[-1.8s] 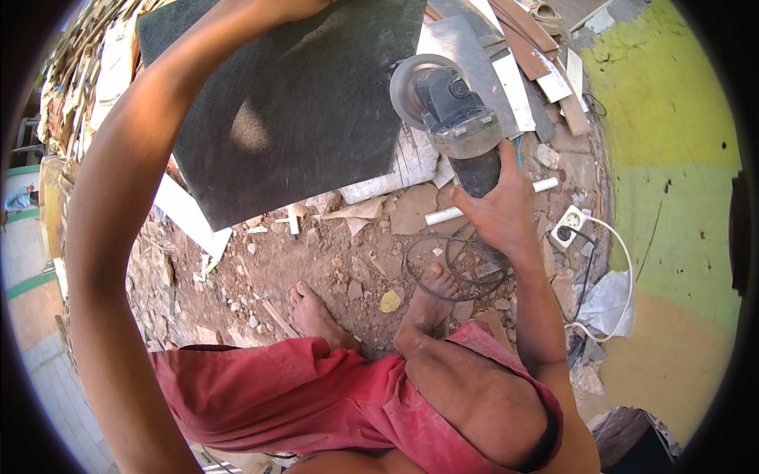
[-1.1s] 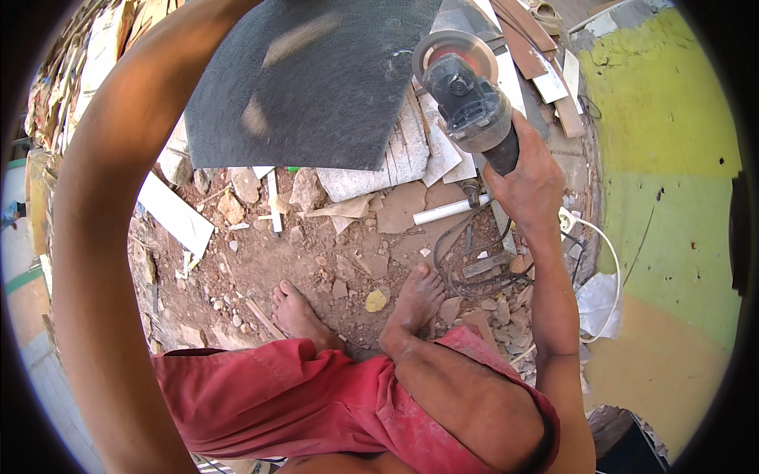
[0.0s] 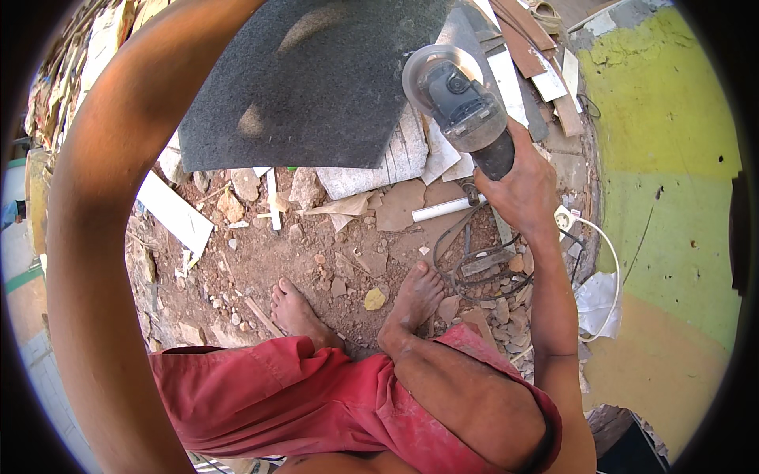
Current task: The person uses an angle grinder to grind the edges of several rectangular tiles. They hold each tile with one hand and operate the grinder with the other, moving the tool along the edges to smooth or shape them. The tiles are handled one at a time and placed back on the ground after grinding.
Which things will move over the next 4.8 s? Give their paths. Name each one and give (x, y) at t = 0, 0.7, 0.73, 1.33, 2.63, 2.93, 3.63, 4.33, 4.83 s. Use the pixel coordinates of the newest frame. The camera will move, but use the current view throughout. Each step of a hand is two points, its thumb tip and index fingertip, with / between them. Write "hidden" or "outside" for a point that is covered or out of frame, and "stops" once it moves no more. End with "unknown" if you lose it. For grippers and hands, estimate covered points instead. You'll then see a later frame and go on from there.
right hand: (485, 169)/(504, 119) (484, 173)/(504, 120) (484, 172)/(503, 119) (481, 171)/(503, 120) (471, 182)/(498, 138) (473, 179)/(502, 132) (475, 178)/(501, 130) (481, 174)/(505, 122) (485, 171)/(508, 121)

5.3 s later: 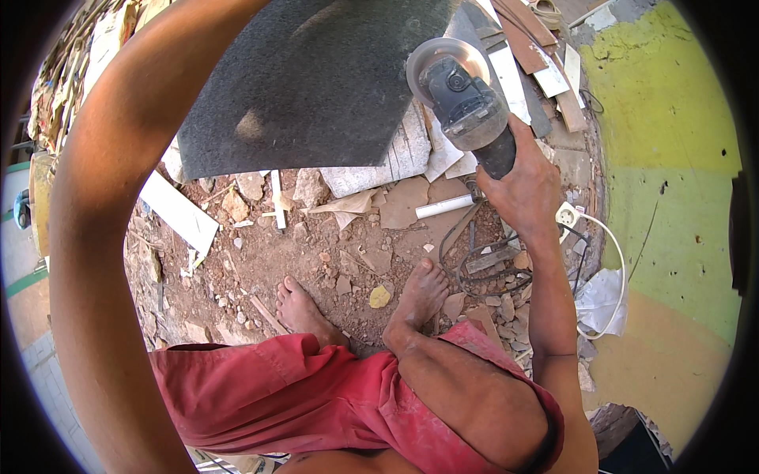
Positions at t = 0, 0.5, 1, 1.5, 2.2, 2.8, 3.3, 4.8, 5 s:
angle grinder: (473, 116) (488, 113) (506, 109) (512, 119) (508, 122) (509, 121) (508, 119) (500, 115) (499, 114)
dark grey tile with brown patterned back: (307, 73) (329, 66) (354, 64) (364, 66) (373, 66) (372, 67) (371, 67) (364, 67) (364, 67)
left hand: outside outside outside (474, 2)/outside (479, 7)/outside (479, 7)/outside (479, 6)/outside outside outside
right hand: (486, 168)/(508, 116) (500, 158)/(522, 109) (520, 149)/(536, 100) (527, 157)/(539, 111) (529, 156)/(537, 112) (529, 155)/(536, 111) (526, 153)/(535, 108) (511, 148)/(528, 107) (510, 149)/(527, 105)

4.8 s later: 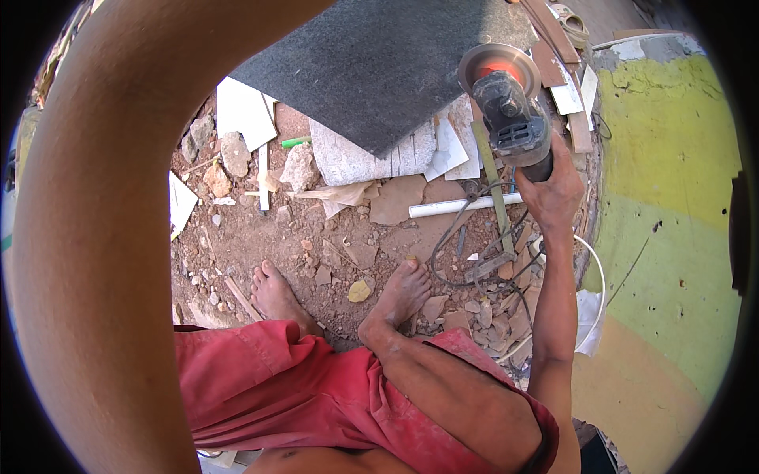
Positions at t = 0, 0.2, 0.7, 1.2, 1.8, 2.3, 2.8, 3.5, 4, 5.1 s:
angle grinder: (516, 127) (515, 126) (511, 122) (510, 121) (503, 116) (500, 116) (515, 114) (504, 117) (499, 117) (554, 112)
dark grey tile with brown patterned back: (379, 50) (379, 49) (374, 49) (367, 47) (363, 48) (363, 48) (352, 48) (357, 46) (355, 46) outside
left hand: (513, 4)/outside (511, 2)/outside outside outside outside outside outside outside outside outside
right hand: (520, 162)/(547, 125) (518, 163)/(546, 123) (513, 162)/(543, 122) (509, 159)/(541, 126) (499, 156)/(534, 122) (494, 154)/(532, 122) (500, 153)/(540, 126) (501, 154)/(535, 123) (497, 155)/(531, 122) (526, 158)/(572, 131)

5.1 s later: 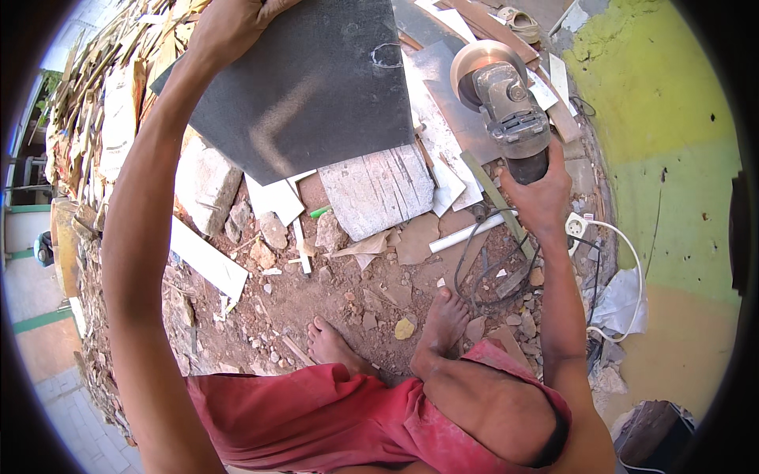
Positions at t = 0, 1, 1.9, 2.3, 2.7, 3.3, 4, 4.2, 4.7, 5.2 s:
angle grinder: (514, 118) (507, 133) (411, 187) (400, 193) (391, 197) (391, 196) (396, 194) (391, 197) (387, 201) (383, 204)
dark grey tile with brown patterned back: (302, 77) (307, 99) (268, 172) (263, 167) stops
left hand: outside/(278, 1) (251, 41)/(208, 35) (204, 164)/(209, 156) (203, 150)/(211, 142) (202, 153)/(211, 142) (202, 151)/(210, 139) (202, 148)/(210, 136) stops
right hand: (505, 168)/(536, 128) (498, 191)/(529, 145) (440, 236)/(443, 174) (434, 242)/(434, 184) (420, 246)/(423, 188) (413, 249)/(420, 188) (418, 245)/(425, 186) (418, 249)/(421, 188) (414, 253)/(416, 193) (413, 256)/(413, 194)

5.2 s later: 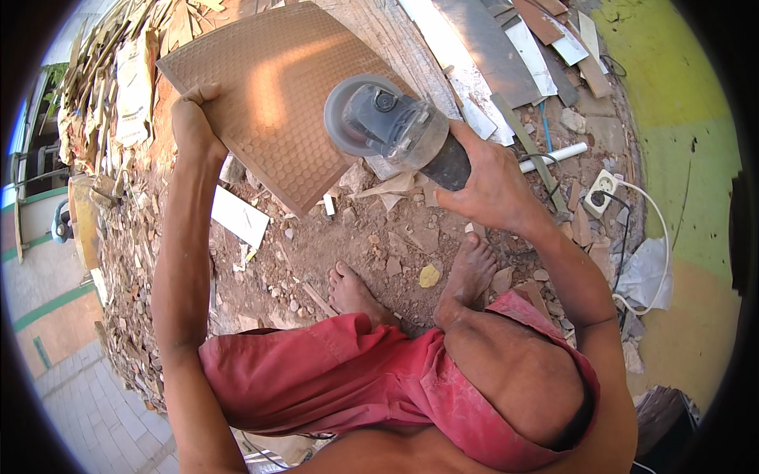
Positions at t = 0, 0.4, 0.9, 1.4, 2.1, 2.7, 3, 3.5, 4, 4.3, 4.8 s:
angle grinder: (410, 133) (412, 131) (423, 126) (423, 125) (423, 129) (427, 122) (424, 124) (418, 130) (412, 133) stops

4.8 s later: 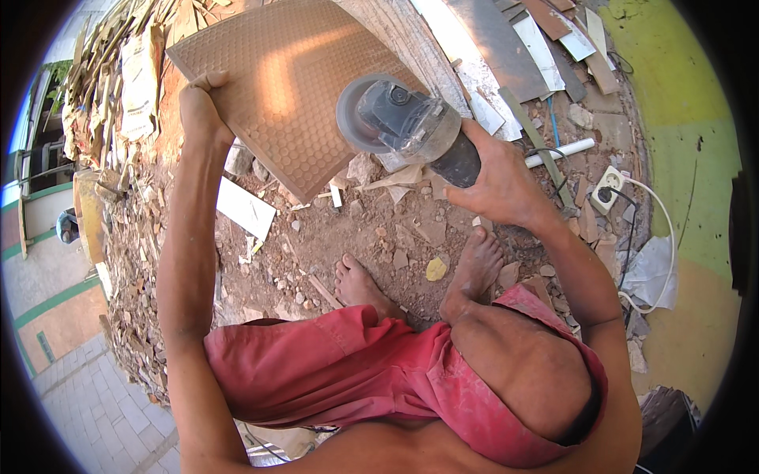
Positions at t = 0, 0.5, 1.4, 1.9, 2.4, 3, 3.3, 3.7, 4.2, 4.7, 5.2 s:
angle grinder: (423, 128) (422, 127) (435, 123) (438, 120) (434, 122) (455, 121) (449, 137) (439, 151) (440, 134) stops
dark grey tile with brown patterned back: (296, 84) (297, 82) (297, 80) (295, 80) (297, 79) (297, 65) (301, 56) stops
left hand: (227, 74)/(232, 63) (227, 73)/(234, 60) (225, 69)/(232, 57) (224, 69)/(230, 58) (225, 68)/(231, 58) (225, 53)/(234, 42) (229, 44)/(221, 24) (225, 52)/(233, 37) (232, 50)/(240, 22) (230, 56)/(238, 45) (232, 54)/(241, 44)
right hand: (452, 185)/(455, 126) (451, 181)/(455, 123) (460, 177)/(464, 119) (463, 176)/(466, 118) (456, 177)/(459, 121) (474, 183)/(483, 128) (463, 198)/(468, 140) (455, 203)/(455, 146) (452, 186)/(455, 134) stops

